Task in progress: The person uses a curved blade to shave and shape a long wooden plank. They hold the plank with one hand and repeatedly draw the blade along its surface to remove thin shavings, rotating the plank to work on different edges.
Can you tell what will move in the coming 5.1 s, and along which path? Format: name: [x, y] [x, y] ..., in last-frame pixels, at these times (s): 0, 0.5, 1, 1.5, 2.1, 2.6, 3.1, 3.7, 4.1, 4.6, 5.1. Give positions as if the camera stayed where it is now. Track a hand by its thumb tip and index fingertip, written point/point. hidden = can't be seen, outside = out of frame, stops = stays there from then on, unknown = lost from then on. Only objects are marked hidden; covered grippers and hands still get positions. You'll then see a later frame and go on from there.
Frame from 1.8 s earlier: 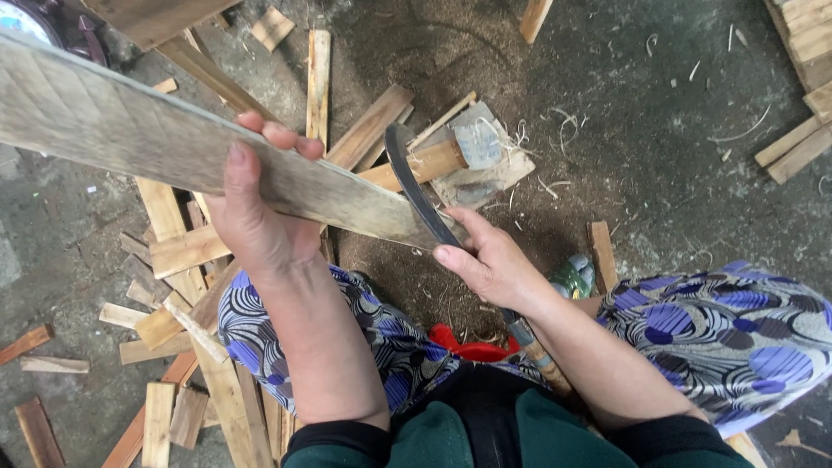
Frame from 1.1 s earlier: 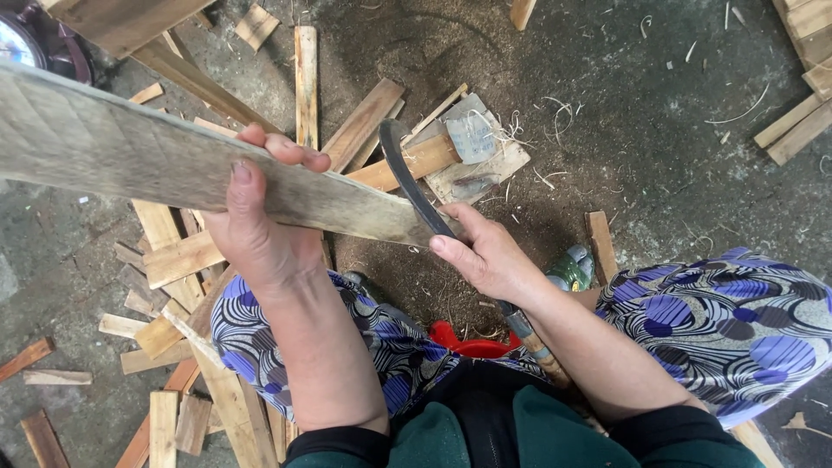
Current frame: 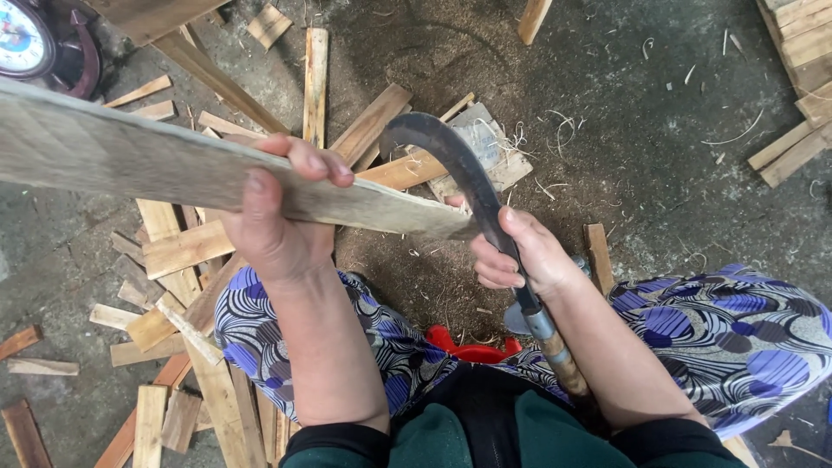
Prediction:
long pale greyish wooden plank: [221, 175] [217, 165] [250, 155] [172, 286] [184, 192] [194, 211] [223, 185] [259, 161] [234, 174] [528, 121] [495, 203]
curved blade with wooden handle: [504, 247] [476, 263] [486, 263] [551, 252] [448, 285] [459, 276] [472, 275] [505, 266] [549, 263] [829, 317] [647, 290]
left hand: [266, 170]/[281, 136] [273, 165]/[291, 137] [338, 158]/[321, 137] [64, 318]/[45, 262] [134, 164]/[156, 140] [169, 185]/[180, 155] [222, 165]/[229, 137] [319, 180]/[288, 101] [238, 160]/[195, 99] [547, 147]/[526, 82] [511, 190]/[505, 186]
right hand: [503, 187]/[503, 257] [450, 243]/[435, 207] [453, 223]/[447, 194] [540, 185]/[526, 214] [435, 290]/[459, 201] [433, 265]/[441, 210] [454, 270]/[452, 189] [480, 235]/[457, 185] [533, 233]/[507, 180] outside/[807, 203] [634, 260]/[621, 209]

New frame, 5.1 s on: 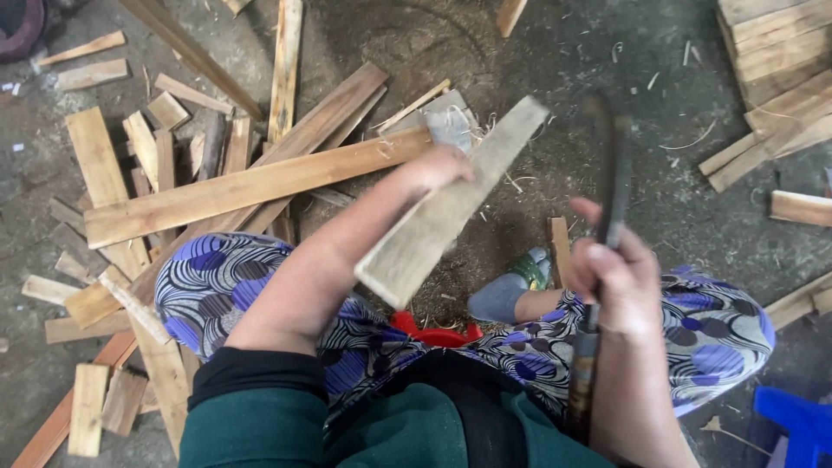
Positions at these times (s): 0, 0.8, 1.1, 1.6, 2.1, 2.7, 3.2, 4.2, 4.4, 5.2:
long pale greyish wooden plank: [462, 192] [383, 166] [391, 157] [399, 151] [396, 151] [399, 149] [400, 141] [400, 136] [395, 135] [399, 119]
curved blade with wooden handle: [598, 279] [415, 268] [379, 265] [368, 259] [454, 223] [392, 253] [411, 235] [433, 230] [427, 232] [411, 226]
left hand: [478, 180]/[473, 176] [184, 139]/[243, 166] [213, 114]/[247, 146] [221, 116]/[243, 141] [232, 107]/[247, 152] [227, 105]/[242, 153] [240, 96]/[252, 141] [215, 90]/[237, 137] [200, 82]/[228, 136] [224, 92]/[292, 113]
right hand: [587, 250]/[579, 201] [385, 263]/[379, 209] [333, 251]/[349, 182] [324, 248]/[345, 180] [391, 174]/[417, 140] [355, 246]/[383, 175] [372, 226]/[405, 162] [391, 219]/[420, 163] [391, 211]/[419, 160] [378, 205]/[403, 159]

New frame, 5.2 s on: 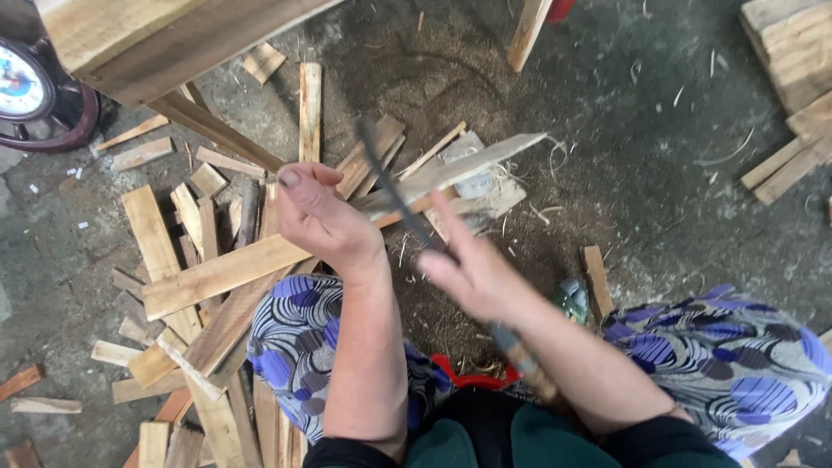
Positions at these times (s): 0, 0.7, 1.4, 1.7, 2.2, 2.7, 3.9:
curved blade with wooden handle: [452, 270] [454, 266] [470, 262] [462, 261] [465, 266] [475, 250] [455, 283]
left hand: [275, 176]/[334, 182] [279, 167]/[334, 174] [344, 169]/[351, 201] [346, 175]/[359, 205] [348, 170]/[360, 202] [346, 168]/[361, 204] [308, 190]/[314, 223]
right hand: [418, 255]/[438, 203] [425, 245]/[437, 186] [451, 239]/[447, 176] [445, 245]/[435, 178] [438, 231]/[437, 171] [448, 224]/[448, 168] [417, 267]/[445, 207]

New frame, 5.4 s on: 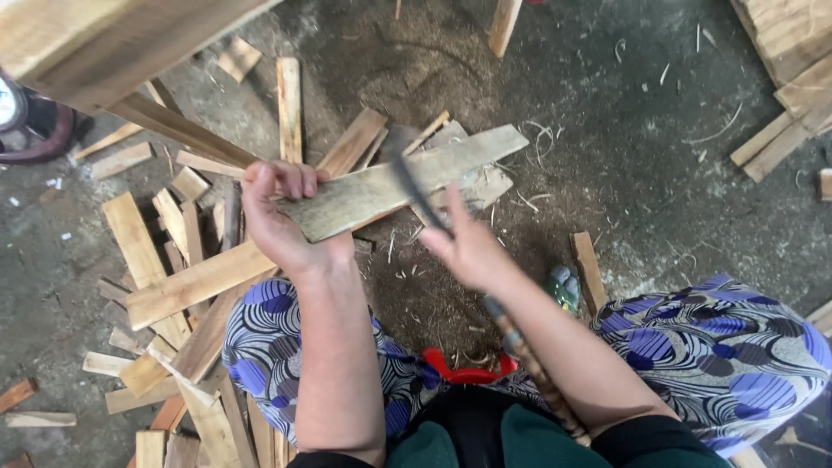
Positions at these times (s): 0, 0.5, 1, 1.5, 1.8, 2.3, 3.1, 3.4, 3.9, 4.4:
long pale greyish wooden plank: [403, 182] [434, 198] [410, 205] [410, 196] [412, 196] [413, 192] [420, 208] [419, 210] [415, 211] [405, 214]
curved blade with wooden handle: [462, 260] [556, 235] [504, 233] [492, 247] [490, 248] [442, 271] [509, 249] [478, 265] [496, 249] [481, 252]
left hand: [267, 170]/[270, 182] [350, 154]/[345, 164] [315, 167]/[304, 181] [275, 187]/[271, 209] [272, 191]/[270, 209] [273, 194]/[253, 204] [267, 217]/[285, 232] [243, 214]/[277, 239] [249, 212]/[268, 227] [273, 198]/[292, 212]
right hand: [418, 231]/[445, 190] [544, 194]/[540, 199] [482, 193]/[487, 204] [456, 200]/[455, 211] [454, 202]/[454, 215] [418, 232]/[419, 246] [483, 194]/[481, 208] [448, 215]/[446, 229] [466, 208]/[469, 219] [457, 215]/[464, 232]

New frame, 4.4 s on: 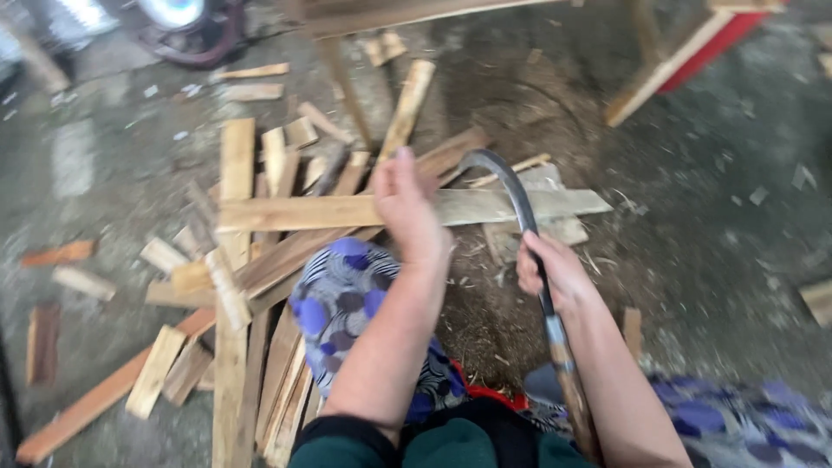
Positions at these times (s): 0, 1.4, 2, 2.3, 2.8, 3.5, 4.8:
curved blade with wooden handle: [541, 276] [563, 282] [534, 286] [539, 288] [574, 276] [549, 284] [532, 294]
left hand: [403, 151]/[411, 169] [390, 154]/[390, 169] [384, 153]/[390, 167] [383, 152]/[392, 168] [368, 153]/[388, 168] [389, 149]/[398, 171] [406, 162]/[389, 162]
right hand: [531, 235]/[531, 253] [542, 230]/[543, 242] [520, 235]/[521, 247] [521, 233]/[518, 243] [565, 223]/[564, 233] [533, 227]/[532, 241] [507, 243]/[504, 251]

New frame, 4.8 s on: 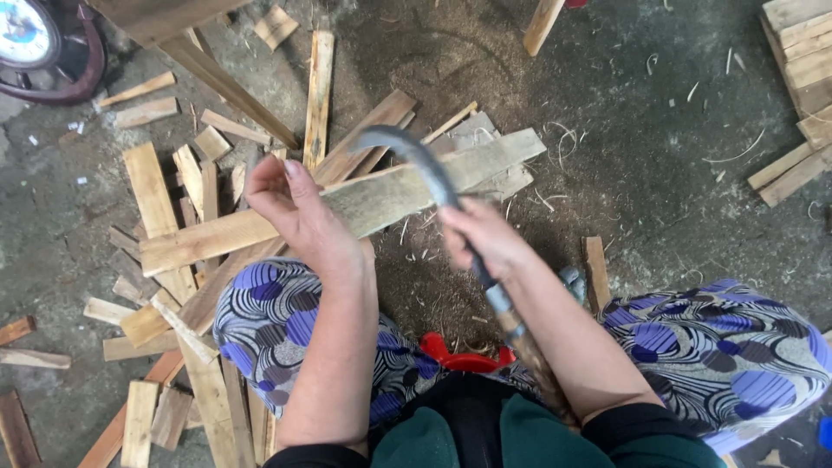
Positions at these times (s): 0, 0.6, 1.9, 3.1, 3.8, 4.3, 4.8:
long pale greyish wooden plank: [426, 183] [425, 185] [434, 178] [453, 176] stops
curved blade with wooden handle: [474, 257] [479, 256] [464, 268] [446, 282] [474, 273] [487, 268] [498, 272]
left hand: [283, 160]/[268, 164] [282, 156]/[261, 160] [280, 167]/[313, 184] [343, 173]/[315, 144] [344, 171]/[307, 141] [329, 179]/[297, 152] [341, 177]/[322, 145]
right hand: [437, 211]/[438, 220] [448, 212]/[443, 212] [431, 232]/[432, 191] [420, 266]/[442, 195] [440, 229]/[465, 181] [438, 236]/[476, 190] [461, 244]/[473, 203]

